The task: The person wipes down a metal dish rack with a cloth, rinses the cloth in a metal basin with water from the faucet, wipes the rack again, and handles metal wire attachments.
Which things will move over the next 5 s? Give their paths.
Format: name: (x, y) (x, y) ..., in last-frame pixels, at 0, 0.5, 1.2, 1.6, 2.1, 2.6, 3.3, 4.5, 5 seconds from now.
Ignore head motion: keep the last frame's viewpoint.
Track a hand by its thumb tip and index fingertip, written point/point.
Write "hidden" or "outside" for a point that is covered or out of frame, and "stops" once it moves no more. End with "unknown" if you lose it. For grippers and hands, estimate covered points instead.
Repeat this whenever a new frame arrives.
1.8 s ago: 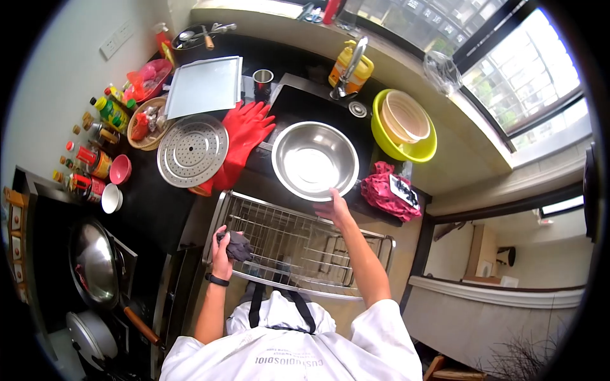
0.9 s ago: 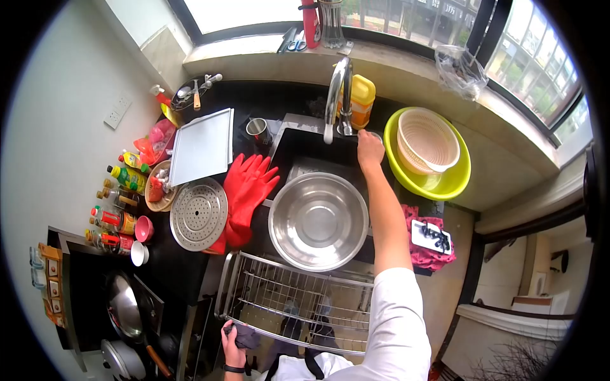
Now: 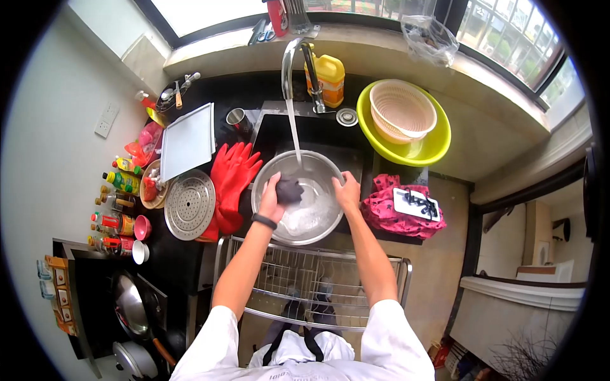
dark gray cloth: (289, 191) (304, 139) (300, 136) (303, 134) (301, 131) (295, 131) (295, 143) (290, 131) (300, 136)
left hand: (277, 174)/(287, 175) (295, 125)/(303, 126) (292, 122)/(294, 127) (296, 117)/(283, 121) (299, 114)/(283, 107) (296, 115)/(284, 117) (299, 133)/(283, 128) (289, 116)/(289, 116) (293, 122)/(294, 121)
right hand: (335, 178)/(341, 175) (338, 181)/(344, 175) (338, 183)/(344, 178) (339, 183)/(345, 178) (339, 184)/(345, 178) (338, 185)/(344, 180) (335, 189)/(344, 186) (334, 204)/(341, 201) (331, 204)/(344, 198)

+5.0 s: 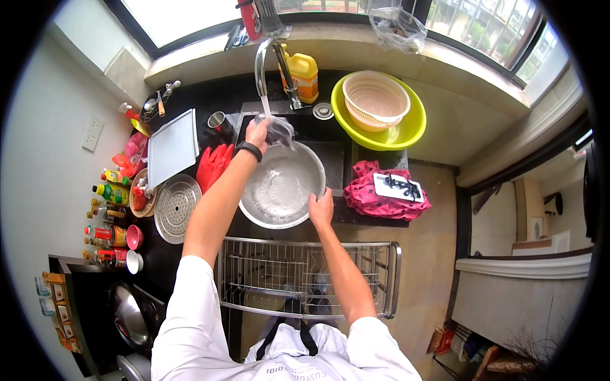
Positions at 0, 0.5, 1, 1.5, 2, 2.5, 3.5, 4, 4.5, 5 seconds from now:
dark gray cloth: (277, 130) (276, 139) (270, 157) (278, 160) (278, 154) (281, 125) (285, 107) (294, 147) (293, 158) (271, 145)
metal wire dish rack: (307, 278) (307, 278) (307, 278) (307, 278) (297, 270) stops
left hand: (270, 118)/(271, 117) (270, 125)/(269, 124) (264, 142)/(257, 137) (207, 261)/(207, 259) (209, 269)/(205, 272) stops
right hand: (312, 193)/(325, 187) (312, 181)/(330, 170) (277, 143)/(268, 145) (285, 144)/(277, 147) (282, 138)/(277, 138) (271, 116)/(278, 114) (277, 102)/(281, 101) (303, 126)/(292, 134) (285, 147)/(286, 137) (258, 137)/(268, 131)

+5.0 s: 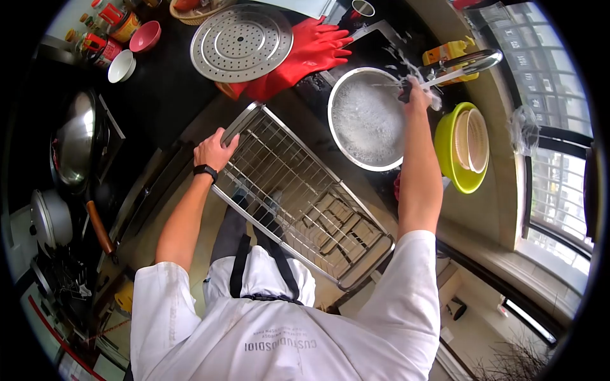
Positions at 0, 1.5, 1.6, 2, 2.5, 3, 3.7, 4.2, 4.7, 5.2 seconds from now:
dark gray cloth: (407, 90) (436, 96) (436, 97) (437, 94) (430, 102) (377, 118) (397, 135) (355, 253) (332, 297) (301, 330)
metal wire dish rack: (301, 195) (305, 196) (305, 196) (306, 196) (305, 195) (300, 196) (301, 197) (292, 197) (302, 233) (294, 262)
left hand: (237, 136)/(224, 139) (239, 135)/(226, 138) (239, 134)/(226, 137) (239, 134)/(226, 137) (240, 133)/(227, 136) (239, 137)/(224, 140) (237, 140)/(222, 139) (226, 143)/(219, 140) (219, 208)/(212, 201) (223, 284)/(218, 279)
right hand: (408, 75)/(416, 80) (429, 87)/(432, 91) (433, 90)/(433, 95) (435, 83)/(433, 86) (425, 94)/(433, 94) (363, 121)/(382, 101) (410, 121)/(409, 117) (363, 244)/(369, 240) (338, 294)/(345, 292) (310, 330)/(313, 328)

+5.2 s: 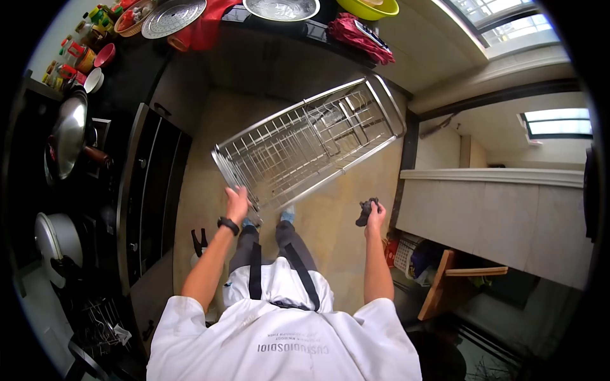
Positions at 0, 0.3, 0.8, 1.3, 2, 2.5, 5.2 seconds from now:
dark gray cloth: (366, 211) (361, 251) (344, 302) (312, 312) (279, 234) (293, 236) (282, 223)
metal wire dish rack: (307, 145) (322, 167) (331, 184) (322, 185) (309, 218) (308, 216) hidden
left hand: (245, 186)/(238, 192) (295, 243)/(280, 239) (316, 283)/(314, 275) (291, 245)/(293, 240) (304, 258)/(292, 251) (309, 256)/(293, 245) unknown
right hand: (374, 201)/(377, 202) (369, 242)/(372, 241) (354, 301)/(353, 299) (320, 319)/(317, 315) (280, 231)/(281, 236) (293, 234)/(294, 237) (280, 223)/(281, 225)

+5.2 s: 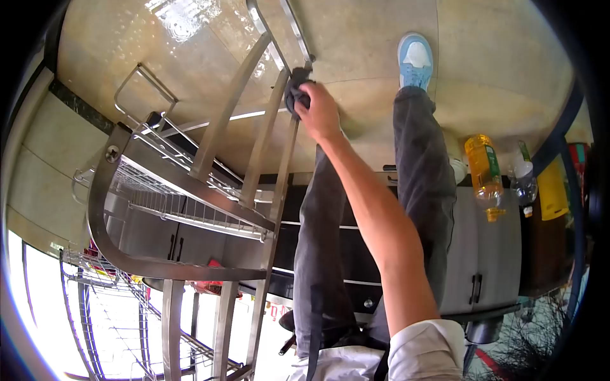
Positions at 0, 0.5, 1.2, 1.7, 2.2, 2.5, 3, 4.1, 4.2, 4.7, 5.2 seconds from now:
dark gray cloth: (297, 91) (289, 131) (251, 129) (327, 207) (301, 289) (241, 267) (233, 219) (133, 212) (133, 212) (139, 181) (169, 187)
metal wire dish rack: hidden hidden (171, 278) (158, 304) (154, 306) (154, 306) (134, 286) (84, 200) (82, 194) (88, 193) (97, 215)
right hand: (297, 101)/(305, 87) (279, 151)/(313, 130) (244, 142)/(253, 126) (310, 232)/(325, 210) (303, 300)/(306, 284) (260, 345)/(240, 335) outside outside outside outside outside

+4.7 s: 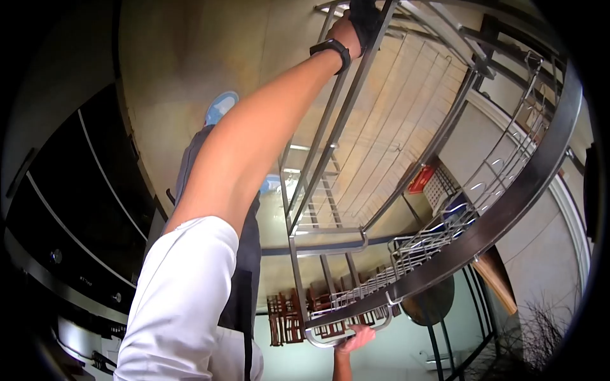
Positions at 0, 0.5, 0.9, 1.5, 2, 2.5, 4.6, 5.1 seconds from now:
dark gray cloth: (365, 21) (321, 120) (297, 189) (276, 202) (401, 225) (409, 197) (323, 58) (290, 172)
metal wire dish rack: (415, 181) (403, 201) (399, 208) (378, 246) (382, 231) (381, 185) (376, 180) (384, 189)
left hand: (375, 18)/(361, 22) (330, 126)/(325, 107) (300, 197)/(303, 183) (279, 198)/(287, 188) (394, 225)/(405, 222) (415, 185)/(420, 190) (342, 43)/(333, 39) (295, 177)/(288, 174)
right hand: (353, 337)/(349, 327) (350, 338)/(347, 328) (349, 339)/(348, 329) (358, 342)/(357, 331) (358, 345)/(358, 334) (362, 342)/(360, 328) (350, 324)/(358, 319) (348, 334)/(361, 322)

